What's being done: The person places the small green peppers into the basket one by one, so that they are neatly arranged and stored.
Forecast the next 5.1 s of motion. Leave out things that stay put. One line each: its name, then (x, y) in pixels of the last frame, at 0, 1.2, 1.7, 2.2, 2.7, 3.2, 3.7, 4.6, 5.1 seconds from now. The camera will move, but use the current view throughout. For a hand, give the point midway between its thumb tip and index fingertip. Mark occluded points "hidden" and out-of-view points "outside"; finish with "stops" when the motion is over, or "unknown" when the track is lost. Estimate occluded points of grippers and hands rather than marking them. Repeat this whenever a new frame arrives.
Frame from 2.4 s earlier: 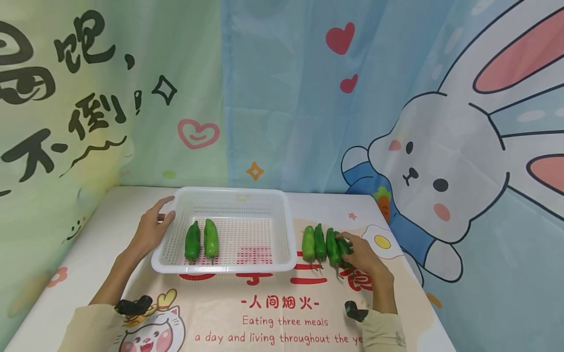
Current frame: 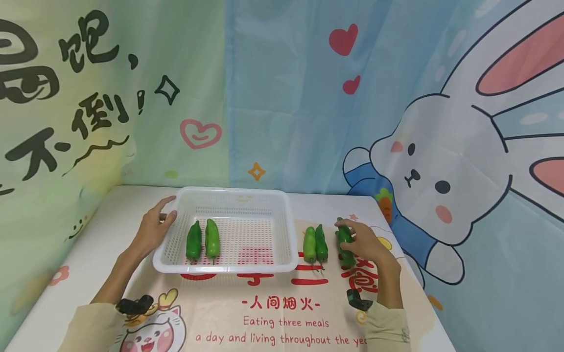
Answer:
dark green pepper: (344, 238) (308, 219) (295, 216) (283, 215) (268, 218) (258, 222) (250, 227) (236, 234) (231, 238)
right hand: (343, 234) (308, 219) (295, 216) (283, 213) (269, 216) (259, 219) (250, 223) (237, 229) (232, 233)

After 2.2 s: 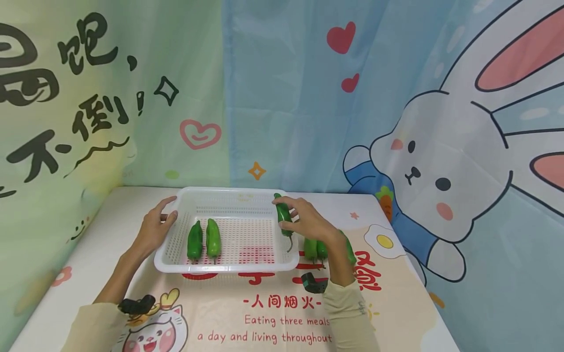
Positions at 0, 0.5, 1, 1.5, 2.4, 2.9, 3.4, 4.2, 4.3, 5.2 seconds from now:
dark green pepper: (283, 214) (269, 217) (259, 221) (250, 227) (237, 234) (232, 238) (222, 240) stops
right hand: (283, 212) (269, 215) (259, 218) (250, 222) (238, 229) (233, 232) (224, 235) (223, 232) (224, 230) (240, 221)

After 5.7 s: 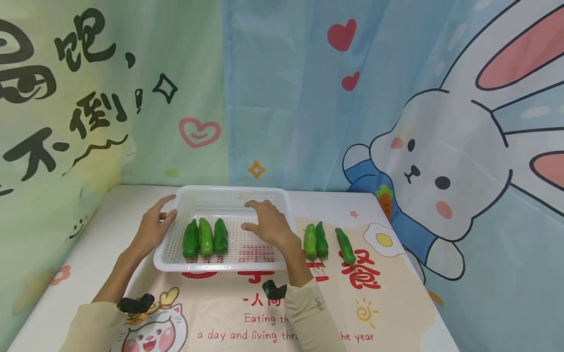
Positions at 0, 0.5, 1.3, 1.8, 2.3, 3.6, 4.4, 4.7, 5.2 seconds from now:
right hand: (252, 215) (264, 212) (284, 210) (301, 212) (317, 217) (341, 239) stops

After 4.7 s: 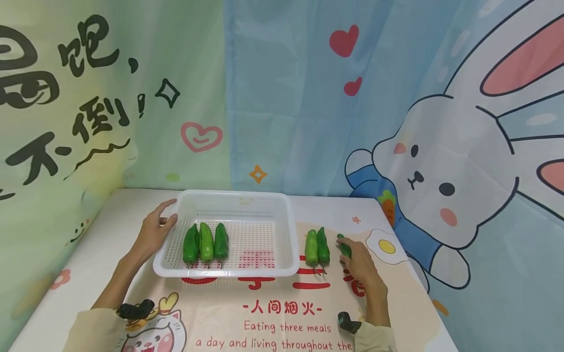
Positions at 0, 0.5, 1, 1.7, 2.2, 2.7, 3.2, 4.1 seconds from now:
slender green pepper: (345, 249) (346, 250) (347, 249) (343, 242) (334, 236) (325, 230) (314, 224) (279, 224)
right hand: (343, 246) (343, 247) (344, 245) (340, 239) (332, 232) (324, 227) (314, 222) (278, 221)

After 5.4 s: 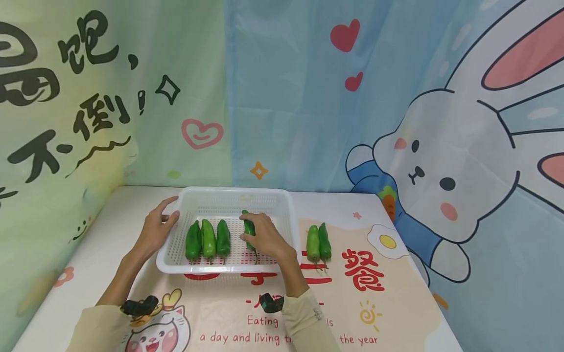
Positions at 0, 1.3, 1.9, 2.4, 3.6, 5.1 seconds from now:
slender green pepper: (249, 230) (236, 237) stops
right hand: (249, 226) (237, 233) (238, 231) (245, 223) (299, 212) (327, 237)

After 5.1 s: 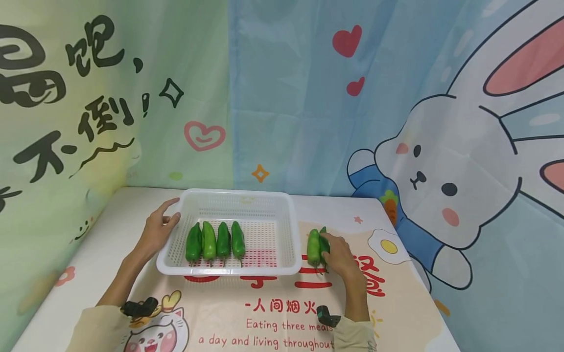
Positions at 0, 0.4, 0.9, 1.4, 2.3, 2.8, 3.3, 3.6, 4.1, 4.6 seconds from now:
pointed dark green pepper: (324, 245) (324, 244) (324, 244) (324, 244) (329, 244) (330, 236) (329, 225) (322, 217) (305, 216) (287, 216)
right hand: (327, 241) (327, 241) (326, 241) (326, 241) (331, 241) (332, 237) (331, 226) (324, 219) (306, 217) (288, 219)

